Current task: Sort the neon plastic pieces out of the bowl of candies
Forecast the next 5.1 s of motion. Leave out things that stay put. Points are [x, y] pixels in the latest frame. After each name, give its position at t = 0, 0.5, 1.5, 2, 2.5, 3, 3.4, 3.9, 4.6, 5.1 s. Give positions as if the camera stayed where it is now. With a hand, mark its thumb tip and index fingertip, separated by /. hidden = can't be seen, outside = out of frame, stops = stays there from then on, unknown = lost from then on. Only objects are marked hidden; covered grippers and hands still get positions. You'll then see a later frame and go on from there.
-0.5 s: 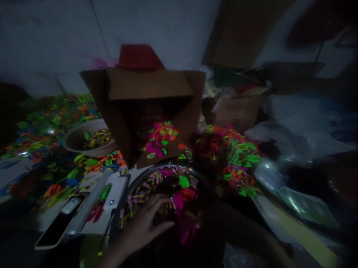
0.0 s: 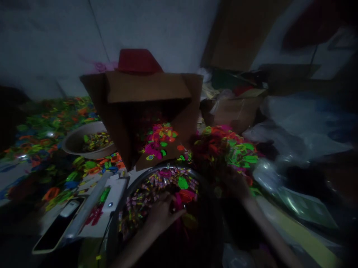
pink plastic piece: [178, 201] [174, 198] [178, 220] [183, 220] hidden hidden hidden hidden hidden hidden
pink plastic piece: hidden hidden hidden hidden hidden [170, 204] [170, 208] [178, 217] [177, 218] [178, 238]
left hand: [182, 209]/[176, 203] [176, 201]/[177, 198] [173, 210]/[174, 211] [182, 236]/[184, 208] [181, 220]/[182, 219] [176, 206]/[174, 199] [174, 211]/[175, 205] [175, 219]/[183, 210] [176, 218]/[177, 212] [182, 243]/[185, 226]
right hand: [221, 168]/[222, 169] [189, 200]/[186, 193] [191, 218]/[178, 213] [200, 203]/[198, 198] [229, 174]/[225, 166] [190, 210]/[184, 203] [187, 210]/[183, 207] [192, 224]/[180, 212] [195, 226]/[180, 218] [199, 224]/[194, 232]

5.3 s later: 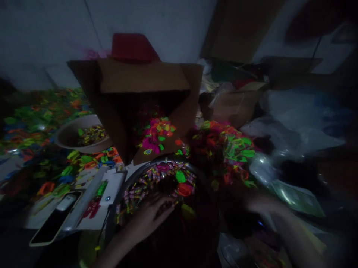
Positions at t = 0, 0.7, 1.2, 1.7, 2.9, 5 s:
left hand: [171, 210]/[175, 204] [179, 207]/[179, 202] [178, 209]/[172, 202] [176, 207]/[176, 208] [191, 224]/[190, 211] [188, 207]/[191, 194]
right hand: [225, 200]/[227, 206] [194, 189]/[191, 183] [188, 209]/[177, 205] [190, 210]/[179, 205] [227, 168]/[227, 163] unknown

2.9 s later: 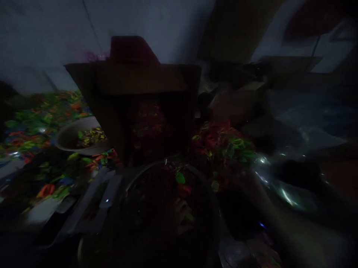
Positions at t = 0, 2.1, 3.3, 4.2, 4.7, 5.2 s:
orange plastic piece: [184, 191] [187, 190] [178, 205] hidden hidden hidden
green plastic piece: [180, 178] [180, 178] [180, 178] [180, 178] [180, 181] [183, 187]
left hand: [192, 227]/[190, 213] [188, 209]/[191, 196] [179, 208]/[178, 205] [178, 219]/[183, 213] [187, 199]/[191, 189] [185, 202]/[183, 198]

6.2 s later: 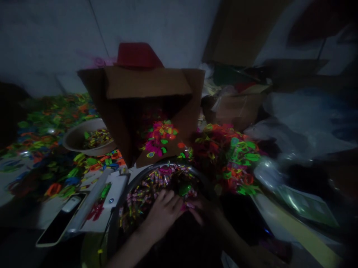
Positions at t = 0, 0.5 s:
left hand: [184, 207]/[182, 206] [179, 227]/[182, 222]
right hand: [192, 208]/[185, 206] [191, 228]/[184, 228]

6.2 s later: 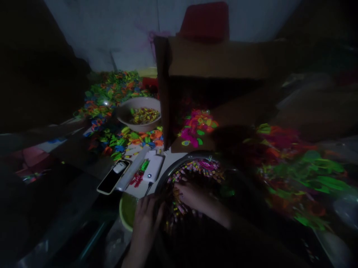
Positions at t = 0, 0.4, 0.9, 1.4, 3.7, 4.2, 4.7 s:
handful of striped candies: [178, 194] [181, 199] [183, 194] [189, 194] hidden hidden [207, 201]
left hand: [162, 203]/[163, 197] [164, 195]/[168, 186] [166, 191]/[172, 184] [169, 184]/[177, 181] [211, 226]/[220, 202] [168, 199]/[165, 190] [161, 185]/[160, 183]
right hand: [181, 193]/[173, 190] [182, 200]/[176, 194] [178, 198]/[178, 201] [186, 189]/[184, 189] unknown

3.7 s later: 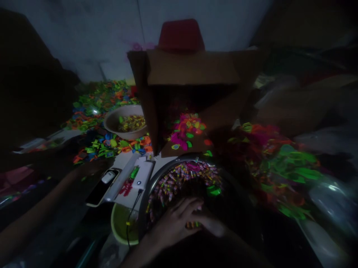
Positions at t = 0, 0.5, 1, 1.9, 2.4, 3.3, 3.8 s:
handful of striped candies: hidden hidden [189, 203] [196, 203] [205, 203] [211, 208] [214, 211]
left hand: [196, 228]/[202, 203] [155, 206]/[151, 197] [147, 192]/[148, 190] [162, 193]/[164, 190] [191, 206]/[187, 193] [215, 236]/[222, 199] [218, 239]/[226, 203]

